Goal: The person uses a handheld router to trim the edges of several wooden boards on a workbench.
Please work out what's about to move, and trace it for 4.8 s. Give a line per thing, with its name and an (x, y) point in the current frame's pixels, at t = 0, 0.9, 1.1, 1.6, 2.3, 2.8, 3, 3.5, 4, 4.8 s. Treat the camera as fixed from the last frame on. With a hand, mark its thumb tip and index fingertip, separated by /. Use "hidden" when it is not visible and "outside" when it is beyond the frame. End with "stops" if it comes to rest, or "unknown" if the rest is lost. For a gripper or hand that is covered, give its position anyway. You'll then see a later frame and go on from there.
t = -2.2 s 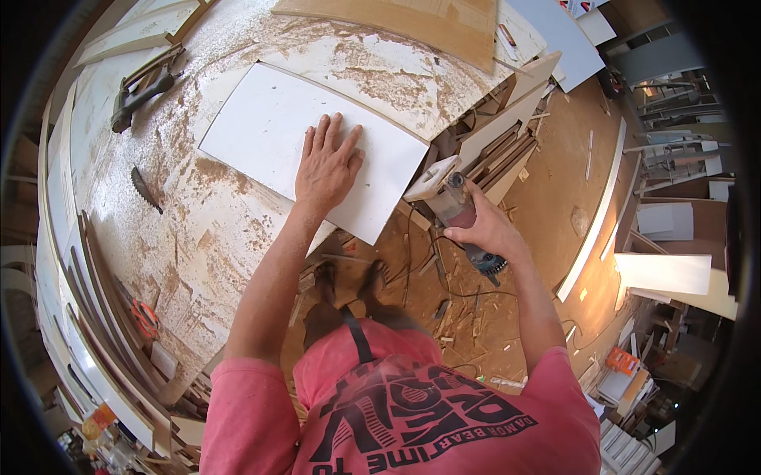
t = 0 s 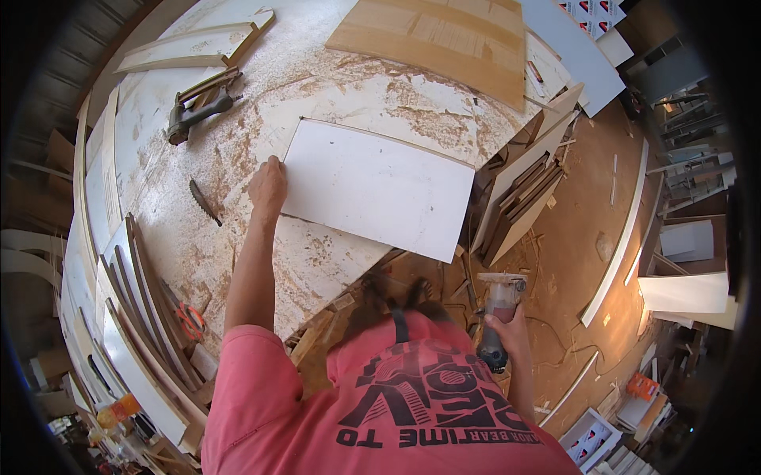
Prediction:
plywood board with one white face: (378, 186) (396, 205) (398, 210) (397, 211) (394, 209) (390, 213) (390, 213) (390, 213) (385, 219) (369, 239)
handheld trim router: (499, 318) (518, 226) (517, 227) (509, 238) (453, 289) (415, 323) (412, 324) (390, 341) (453, 336) (513, 263)
left hand: (280, 164)/(275, 170) (330, 229)/(308, 215) (349, 212)/(325, 194) (352, 211)/(329, 192) (383, 220)/(338, 185) (390, 216)/(344, 181) (391, 215)/(345, 180) (390, 214)/(344, 180) (352, 228)/(333, 199) (329, 316)/(329, 302)
right hand: (487, 317)/(508, 296) (511, 236)/(519, 194) (510, 236)/(517, 197) (500, 249)/(509, 206) (444, 304)/(462, 254) (404, 341)/(429, 290) (400, 344)/(424, 294) (381, 356)/(404, 307) (437, 346)/(471, 309) (509, 261)/(508, 239)

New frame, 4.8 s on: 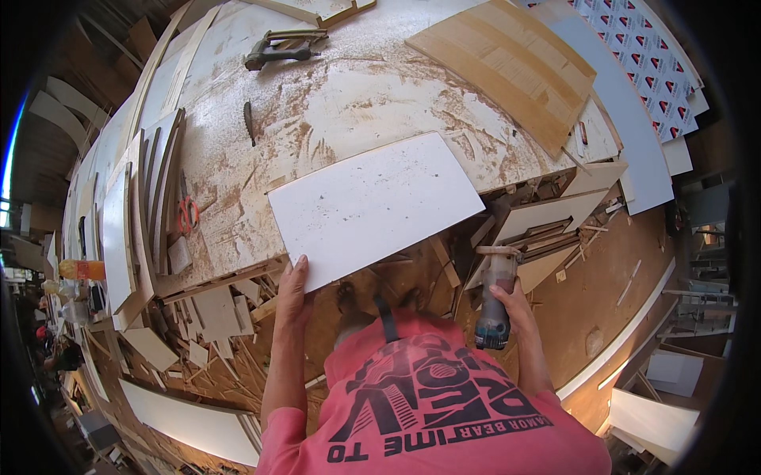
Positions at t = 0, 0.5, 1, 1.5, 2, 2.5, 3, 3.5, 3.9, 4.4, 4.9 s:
plywood board with one white face: (371, 207) (382, 177) (392, 175) stops
handheld trim router: (496, 294) (505, 300) (490, 276) (492, 270) (490, 272) (479, 276) (446, 303) (410, 330) (355, 325) (351, 344) (347, 339)
left hand: (305, 256)/(312, 249) (439, 250)/(444, 252) (392, 181)/(386, 157) unknown
right hand: (492, 289)/(500, 273) (498, 295)/(512, 273) (475, 283)/(501, 247) (476, 278)/(501, 242) (475, 280)/(503, 244) (466, 285)/(493, 247) unknown

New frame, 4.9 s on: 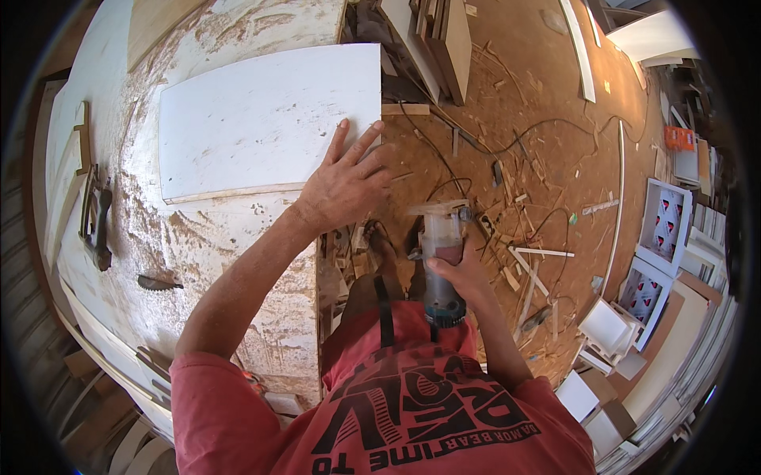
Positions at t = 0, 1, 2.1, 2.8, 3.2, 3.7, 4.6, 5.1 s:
handheld trim router: (444, 260) (398, 246) (389, 253) (481, 225) (470, 120) (449, 111) (445, 201) (483, 186)
left hand: (375, 194)/(385, 174) (352, 157)/(364, 129) (351, 155)/(369, 126) (323, 123)/(317, 97) (299, 119)/(284, 91) (301, 115)/(284, 92) (304, 109)/(286, 88) (297, 121)/(277, 102)
right hand: (429, 261)/(453, 233) (382, 253)/(410, 213) (370, 256)/(400, 218) (471, 228)/(496, 193) (465, 145)/(453, 79) (454, 136)/(418, 76) (456, 229)/(424, 163) (482, 211)/(471, 145)

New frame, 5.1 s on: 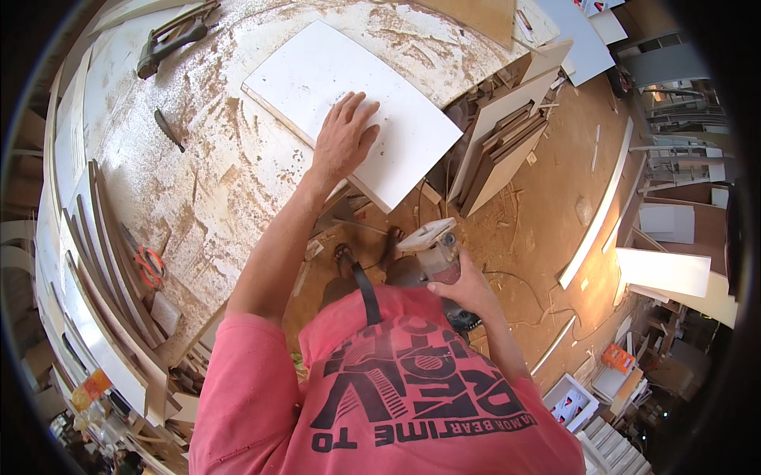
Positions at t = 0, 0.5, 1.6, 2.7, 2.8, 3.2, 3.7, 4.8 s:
plywood board with one white face: (351, 112) (339, 119) (345, 141) (350, 145) (350, 145) (350, 145) (350, 145) (344, 149)
handheld trim router: (445, 273) (501, 214) (507, 191) (492, 147) (489, 150) (473, 175) (437, 209) (429, 228)
left hand: (375, 130)/(376, 107) (357, 193)/(353, 193) (338, 250)/(331, 234) (324, 151)/(299, 129) (324, 150)/(300, 130) unknown
right hand: (432, 287)/(457, 242) (496, 213)/(499, 188) (499, 194)/(504, 160) (486, 161)/(484, 116) (484, 163)/(483, 119) (464, 188)/(467, 140) (430, 226)/(438, 171) (427, 251)/(422, 190)

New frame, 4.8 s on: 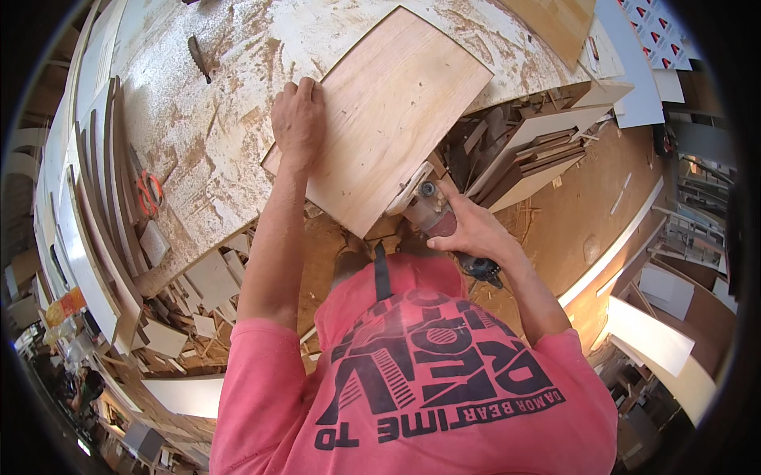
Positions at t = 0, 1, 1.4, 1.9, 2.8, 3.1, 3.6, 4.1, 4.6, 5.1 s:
plywood board with one white face: (377, 119) (377, 113) (364, 78) (371, 75) (370, 85) (370, 85) (370, 85) (370, 85) (370, 85) (375, 110)
handheld trim router: (442, 222) (412, 267) (493, 228) (520, 157) (508, 172) (504, 176) (471, 203) (435, 234) (417, 242) (508, 225)
left hand: (317, 87)/(311, 90) (311, 87)/(306, 87) (319, 111)/(302, 102) (412, 78)/(402, 50) (452, 97)/(446, 87) (453, 96)/(446, 85) (453, 92)/(449, 80) (457, 91)/(449, 78) (458, 91)/(448, 78) (414, 45)/(394, 42)
right hand: (434, 245)/(445, 182) (399, 290)/(426, 229) (480, 238)/(511, 192) (511, 175)/(521, 126) (501, 188)/(511, 138) (498, 192)/(511, 141) (463, 224)/(481, 170) (426, 257)/(447, 198) (410, 268)/(435, 210) (495, 235)/(521, 191)

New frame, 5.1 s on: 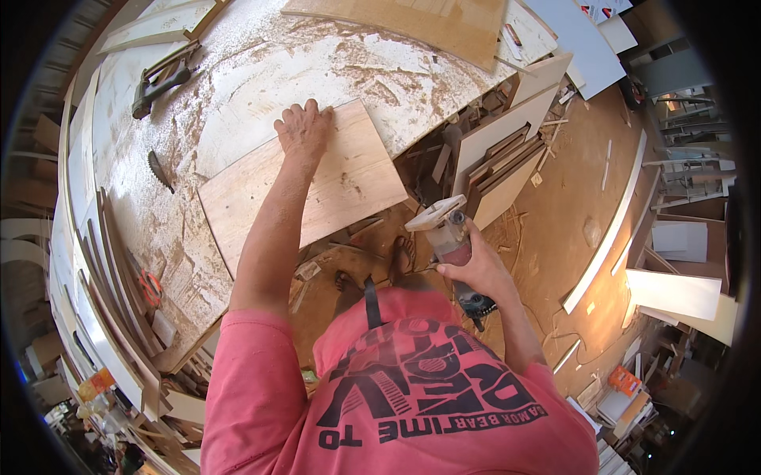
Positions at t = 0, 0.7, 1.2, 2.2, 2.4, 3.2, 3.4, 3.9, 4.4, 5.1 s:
plywood board with one white face: (307, 186) (310, 192) (308, 193) (314, 193) (309, 194) (298, 196) (298, 192) (298, 192) (298, 192) (310, 163)
handheld trim router: (455, 256) (445, 197) (448, 197) (385, 263) (373, 269) (362, 278) (342, 299) (319, 321) (306, 327) (450, 284)
left hand: (326, 113)/(310, 115) (292, 151)/(278, 131) (296, 151)/(281, 129) (301, 145)/(286, 123) (301, 144)/(287, 123) (273, 216)/(262, 184) unknown
right hand: (441, 271)/(465, 218) (437, 214)/(448, 160) (438, 211)/(450, 160) (376, 282)/(393, 224) (363, 291)/(388, 235) (352, 297)/(370, 238) (334, 317)/(350, 260) (313, 341)/(329, 286) (303, 345)/(316, 296) (431, 295)/(466, 246)

